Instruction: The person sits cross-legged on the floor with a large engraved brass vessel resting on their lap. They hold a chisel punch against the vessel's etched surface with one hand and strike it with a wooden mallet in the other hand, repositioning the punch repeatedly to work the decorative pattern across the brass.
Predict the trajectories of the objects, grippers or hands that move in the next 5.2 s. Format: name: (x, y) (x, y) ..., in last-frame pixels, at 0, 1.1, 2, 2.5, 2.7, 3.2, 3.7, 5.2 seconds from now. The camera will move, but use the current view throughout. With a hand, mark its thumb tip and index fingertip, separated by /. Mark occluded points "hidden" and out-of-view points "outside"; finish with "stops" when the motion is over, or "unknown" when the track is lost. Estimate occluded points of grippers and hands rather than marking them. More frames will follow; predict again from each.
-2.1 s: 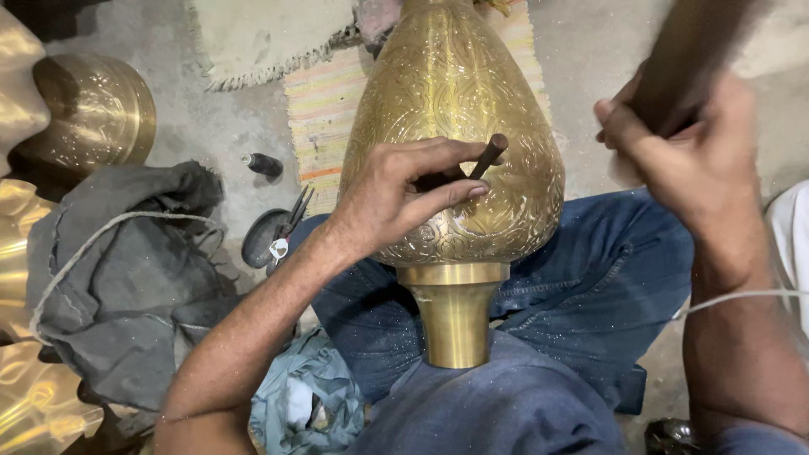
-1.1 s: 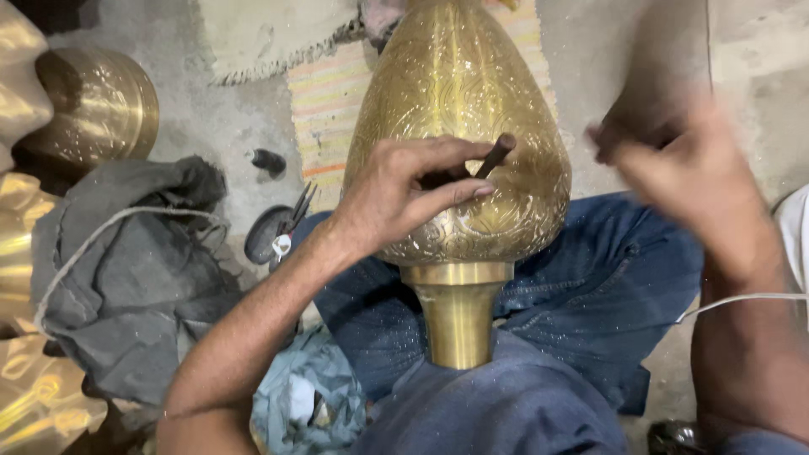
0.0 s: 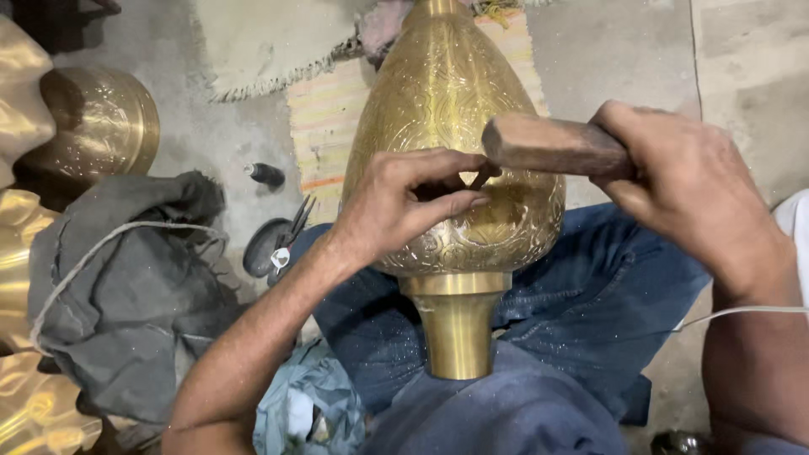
wooden mallet stick: (575, 149) (648, 112) (676, 95) (691, 94) (604, 137) (615, 133) (588, 141) (585, 141)
right hand: (609, 175)/(613, 140) (595, 150)/(618, 137) (597, 153)/(607, 151) (614, 159)/(620, 146) (631, 163)/(627, 126) (624, 152)/(622, 145) (615, 160)/(627, 130) (630, 174)/(634, 141)

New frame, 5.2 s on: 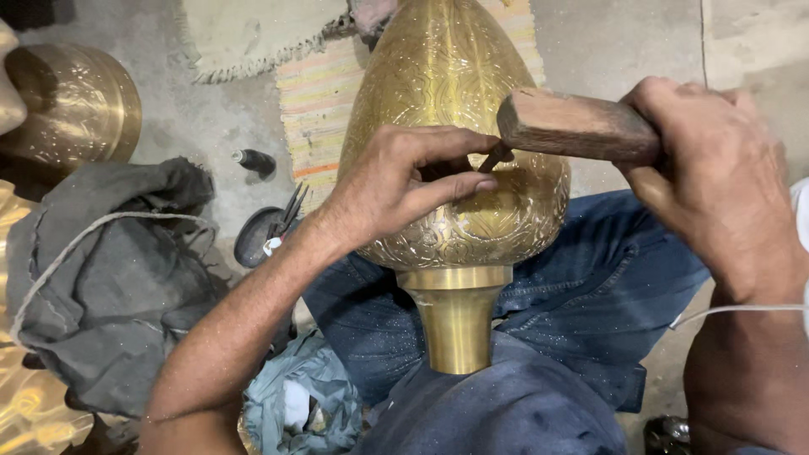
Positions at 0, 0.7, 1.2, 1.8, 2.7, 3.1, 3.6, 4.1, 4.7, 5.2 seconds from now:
dark metal chisel punch: (493, 158) (500, 150) (491, 165) (499, 152) (495, 148) (494, 146) (493, 140) (495, 142) (493, 148) (488, 148)
wooden mallet stick: (592, 129) (648, 113) (584, 137) (595, 129) (642, 114) (624, 114) (589, 124) (591, 113) (646, 87) (658, 66)
left hand: (484, 185)/(491, 148) (484, 187)/(497, 147) (477, 192)/(487, 158) (484, 190)/(490, 148) (483, 182)/(488, 142) (481, 179)/(489, 135) (481, 181)/(484, 139) stops
right hand: (637, 163)/(643, 129) (637, 164)/(627, 131) (610, 167)/(619, 132) (622, 168)/(626, 124) (616, 155)/(621, 127) (630, 147)/(646, 118) (626, 171)/(632, 128) (626, 143)/(637, 111) (588, 141)/(608, 110) (596, 139)/(622, 118)

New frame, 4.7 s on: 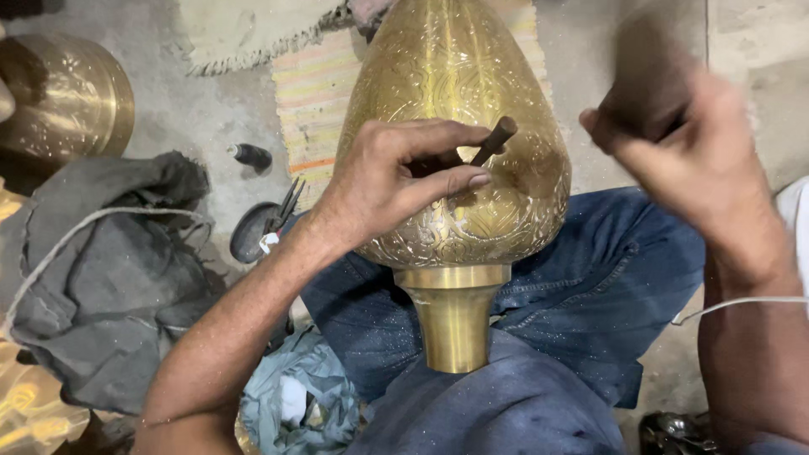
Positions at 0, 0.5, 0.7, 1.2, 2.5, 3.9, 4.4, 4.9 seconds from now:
dark metal chisel punch: (492, 144) (486, 144) (465, 125) (466, 127) (471, 126) (473, 133) (474, 134) (477, 128)
wooden mallet stick: (648, 82) (662, 61) (581, 105) (569, 101) (580, 37) (563, 81) (561, 82) (571, 82)
left hand: (475, 177)/(479, 140) (471, 175)/(476, 135) (466, 156)/(466, 121) (470, 164)/(463, 130) (471, 164)/(459, 124) (475, 163)/(466, 127) stops
right hand: (588, 138)/(610, 106) (597, 135)/(624, 115) (593, 132)/(612, 108) (587, 119)/(590, 78) (602, 91)/(609, 53) (599, 108)/(596, 47) (605, 107)/(602, 50) (610, 108)/(608, 30)

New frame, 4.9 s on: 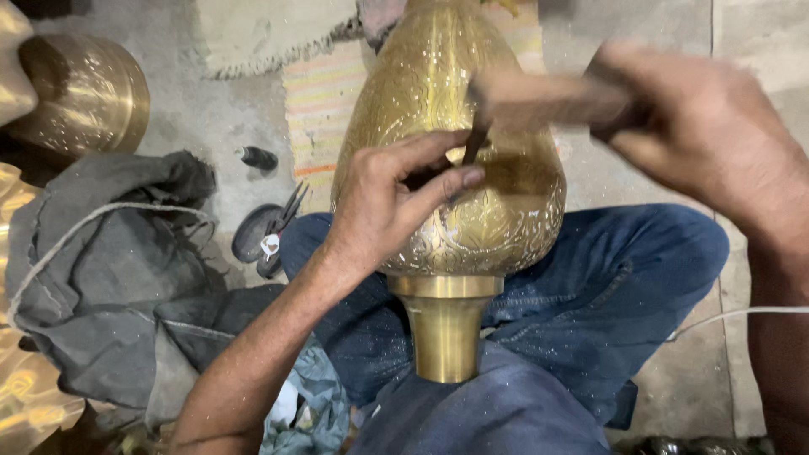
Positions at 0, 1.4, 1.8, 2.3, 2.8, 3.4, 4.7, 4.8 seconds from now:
dark metal chisel punch: (475, 142) (480, 149) (478, 151) (480, 154) (437, 151) (289, 142) (420, 123) (420, 124)
wooden mallet stick: (569, 101) (626, 96) (583, 129) (585, 124) (607, 108) (577, 172) (525, 20) (520, 13)
left hand: (470, 179)/(467, 144) (471, 183)/(473, 147) (472, 186)/(477, 151) (473, 189)/(476, 148) (436, 172)/(446, 145) (283, 127)/(287, 113) (436, 138)/(421, 122) (437, 138)/(421, 122)
right hand: (606, 127)/(605, 53) (608, 131)/(610, 95) (617, 171)/(630, 136) (609, 153)/(623, 111) (608, 138)/(605, 119) (565, 115)/(530, 130) (546, 28)/(548, 6) (544, 21)/outside

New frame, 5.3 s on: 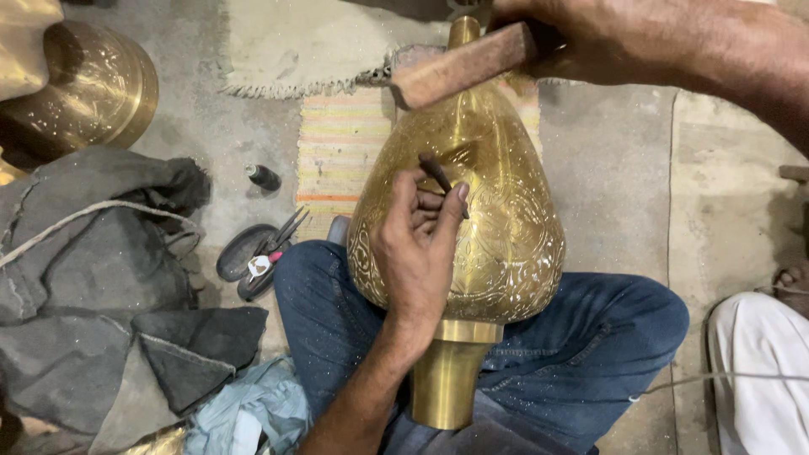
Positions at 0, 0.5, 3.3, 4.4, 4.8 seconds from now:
wooden mallet stick: (487, 57) (458, 7) hidden (486, 80) (549, 68)
left hand: (457, 192)/(441, 183) (458, 193)/(441, 183) (459, 191)/(448, 176) (464, 191)/(451, 169) (463, 193)/(451, 169)
right hand: (525, 75)/(514, 37) (499, 39)/(496, 18) unknown

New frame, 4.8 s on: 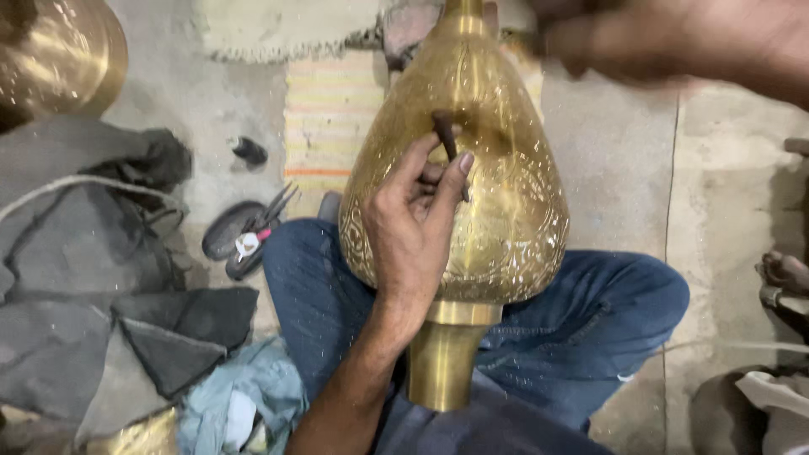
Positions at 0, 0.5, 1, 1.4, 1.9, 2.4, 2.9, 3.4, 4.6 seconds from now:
dark metal chisel punch: (450, 148) (454, 149) (457, 150) (458, 148) (459, 149) (461, 152) (461, 152) (463, 154) (462, 172)
wooden mallet stick: (559, 28) (580, 48) (591, 33) (518, 73) (524, 76) (532, 76) (524, 83) (526, 85) (578, 35)
left hand: (463, 167)/(450, 141) (464, 168)/(452, 142) (468, 168)/(450, 139) (469, 169)/(451, 145) (471, 168)/(456, 141) (471, 168)/(456, 140) (471, 170)/(462, 144) (473, 173)/(463, 138) (474, 195)/(457, 155)
right hand: (535, 39)/(539, 42) (545, 55)/(546, 43) (552, 52)/(555, 33) (573, 79)/(564, 55) (564, 80)/(555, 56) (577, 88)/(585, 69) (564, 98)/(549, 68) (560, 90)/(569, 73) (559, 93)/(576, 56)

